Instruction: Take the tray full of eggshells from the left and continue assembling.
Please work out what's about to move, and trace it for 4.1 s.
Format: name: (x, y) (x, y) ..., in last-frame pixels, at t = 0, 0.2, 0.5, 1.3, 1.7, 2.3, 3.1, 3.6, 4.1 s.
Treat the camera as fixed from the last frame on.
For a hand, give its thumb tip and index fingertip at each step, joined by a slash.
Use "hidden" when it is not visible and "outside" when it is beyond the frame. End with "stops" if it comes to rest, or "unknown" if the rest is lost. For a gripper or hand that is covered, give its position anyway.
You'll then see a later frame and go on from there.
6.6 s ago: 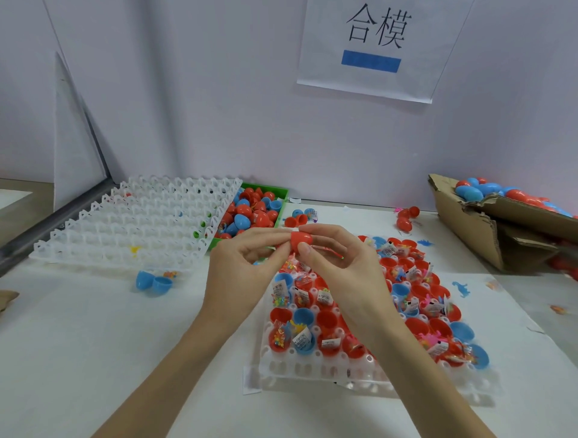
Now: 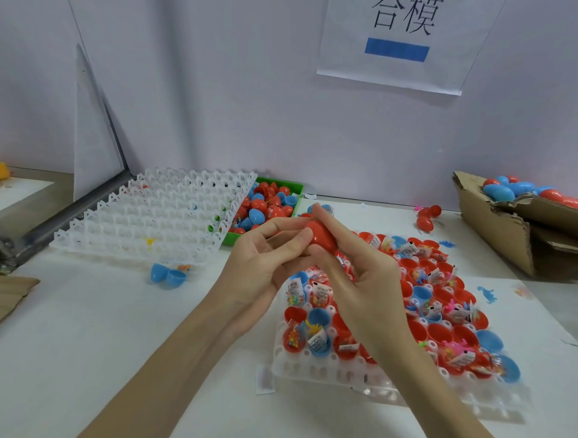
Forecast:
red plastic egg: (321, 236) (320, 233) (318, 234) (323, 235) (323, 239) (311, 240) (317, 246) (311, 244) (373, 201)
left hand: (305, 234)/(313, 223) (303, 232)/(313, 215) (305, 229)/(314, 220) (312, 225)/(321, 223) (311, 232)/(316, 234) (297, 222)/(317, 235) (308, 221)/(338, 245) (305, 223)/(344, 243) (275, 213)/(315, 245)
right hand: (317, 249)/(310, 233) (321, 246)/(328, 204) (312, 249)/(319, 200) (314, 248)/(328, 207) (317, 250)/(327, 215) (307, 252)/(316, 209) (308, 256)/(310, 225) (301, 258)/(310, 226) (363, 201)/(363, 194)

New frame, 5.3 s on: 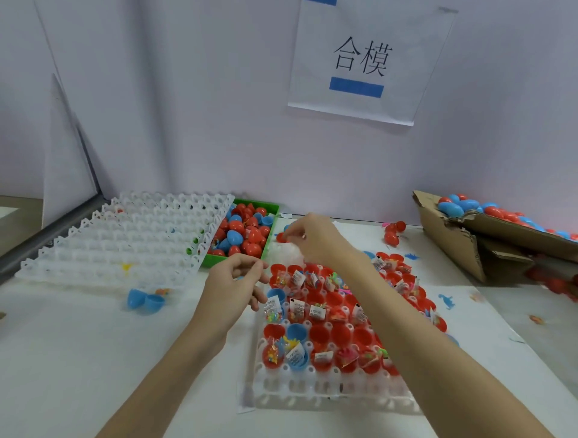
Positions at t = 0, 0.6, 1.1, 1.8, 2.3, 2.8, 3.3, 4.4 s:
red plastic egg: hidden (313, 252) (303, 249) (298, 265) (296, 263) (299, 267) (307, 263) (297, 263)
left hand: (257, 264)/(266, 267) (257, 263)/(268, 268) (298, 279)/(286, 254) (292, 269)/(292, 265) (289, 268)/(290, 261) (297, 275)/(282, 250) (303, 270)/(297, 249) (295, 265)/(289, 249)
right hand: (292, 235)/(284, 236) (315, 241)/(312, 239) (309, 237)/(308, 237) (307, 257)/(307, 252) (301, 257)/(297, 248) (310, 269)/(305, 254) (322, 261)/(316, 248) (309, 268)/(307, 252)

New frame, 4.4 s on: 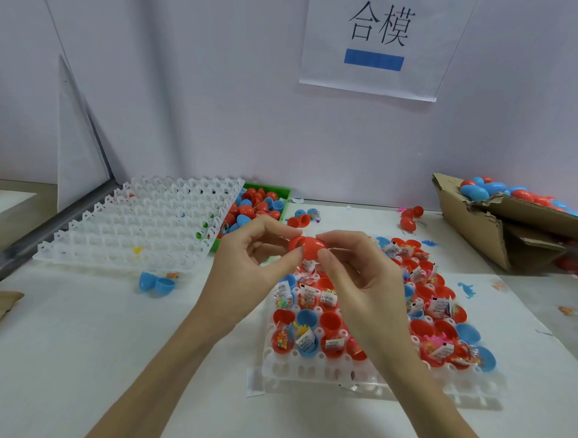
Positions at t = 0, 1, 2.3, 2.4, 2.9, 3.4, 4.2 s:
red plastic egg: (308, 247) (318, 245) (319, 250) (318, 249) (319, 248) (311, 255) (315, 260)
left hand: (306, 250)/(300, 233) (315, 255)/(312, 230) (326, 265)/(325, 234) (326, 264)/(325, 233) (318, 260)/(321, 228) (305, 245)/(320, 250) (306, 239)/(339, 266)
right hand: (320, 252)/(319, 236) (334, 245)/(330, 235) (330, 243)/(298, 245) (325, 242)/(292, 246) (331, 245)/(297, 243) (302, 270)/(318, 231) (299, 274)/(308, 237)

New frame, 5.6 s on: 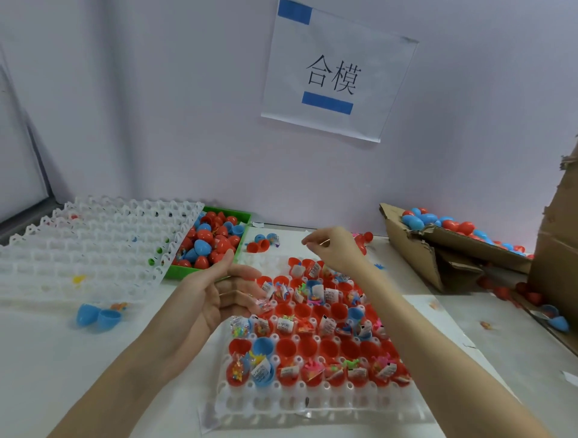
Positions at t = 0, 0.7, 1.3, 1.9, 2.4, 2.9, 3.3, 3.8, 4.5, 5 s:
red plastic egg: (296, 267) (277, 267) (267, 287) (272, 277) (271, 274) (270, 278) (277, 288) (276, 289) (274, 287) (277, 279)
left hand: (232, 251)/(260, 276) (284, 305)/(267, 261) (273, 299)/(254, 274) (268, 284)/(268, 268) (271, 288)/(262, 255) (267, 288)/(268, 258) (267, 299)/(271, 267) (265, 301)/(269, 269) (262, 293)/(265, 266) (274, 292)/(277, 257)
right hand: (310, 242)/(303, 242) (285, 257)/(285, 261) (275, 283)/(274, 266) (281, 273)/(278, 264) (284, 270)/(276, 258) (283, 270)/(277, 266) (283, 283)/(264, 293) (292, 274)/(243, 300) (287, 268)/(238, 291) (284, 276)/(250, 277)

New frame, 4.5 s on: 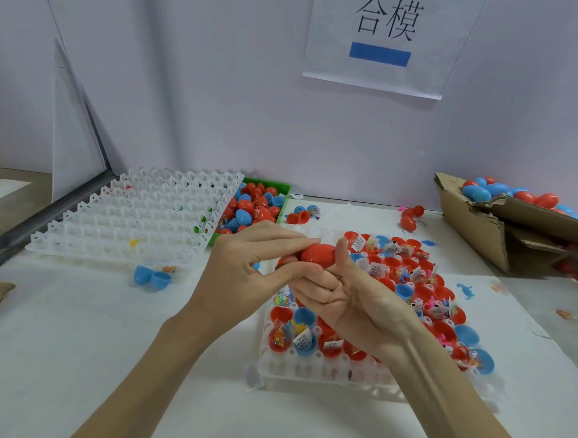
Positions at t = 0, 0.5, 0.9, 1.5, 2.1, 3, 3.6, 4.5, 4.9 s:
left hand: (306, 262)/(309, 233) (319, 261)/(323, 224) (320, 262)/(323, 232) (319, 257)/(325, 221) (306, 243)/(317, 244) (307, 236)/(337, 248) (303, 234)/(328, 254) (308, 238)/(337, 256) (308, 239)/(336, 250)
right hand: (334, 235)/(281, 258) (331, 244)/(293, 244) (326, 251)/(292, 242) (328, 248)/(301, 233) (307, 259)/(311, 217) (306, 259)/(316, 217) (322, 252)/(316, 228) (301, 267)/(311, 225) (306, 264)/(313, 226)

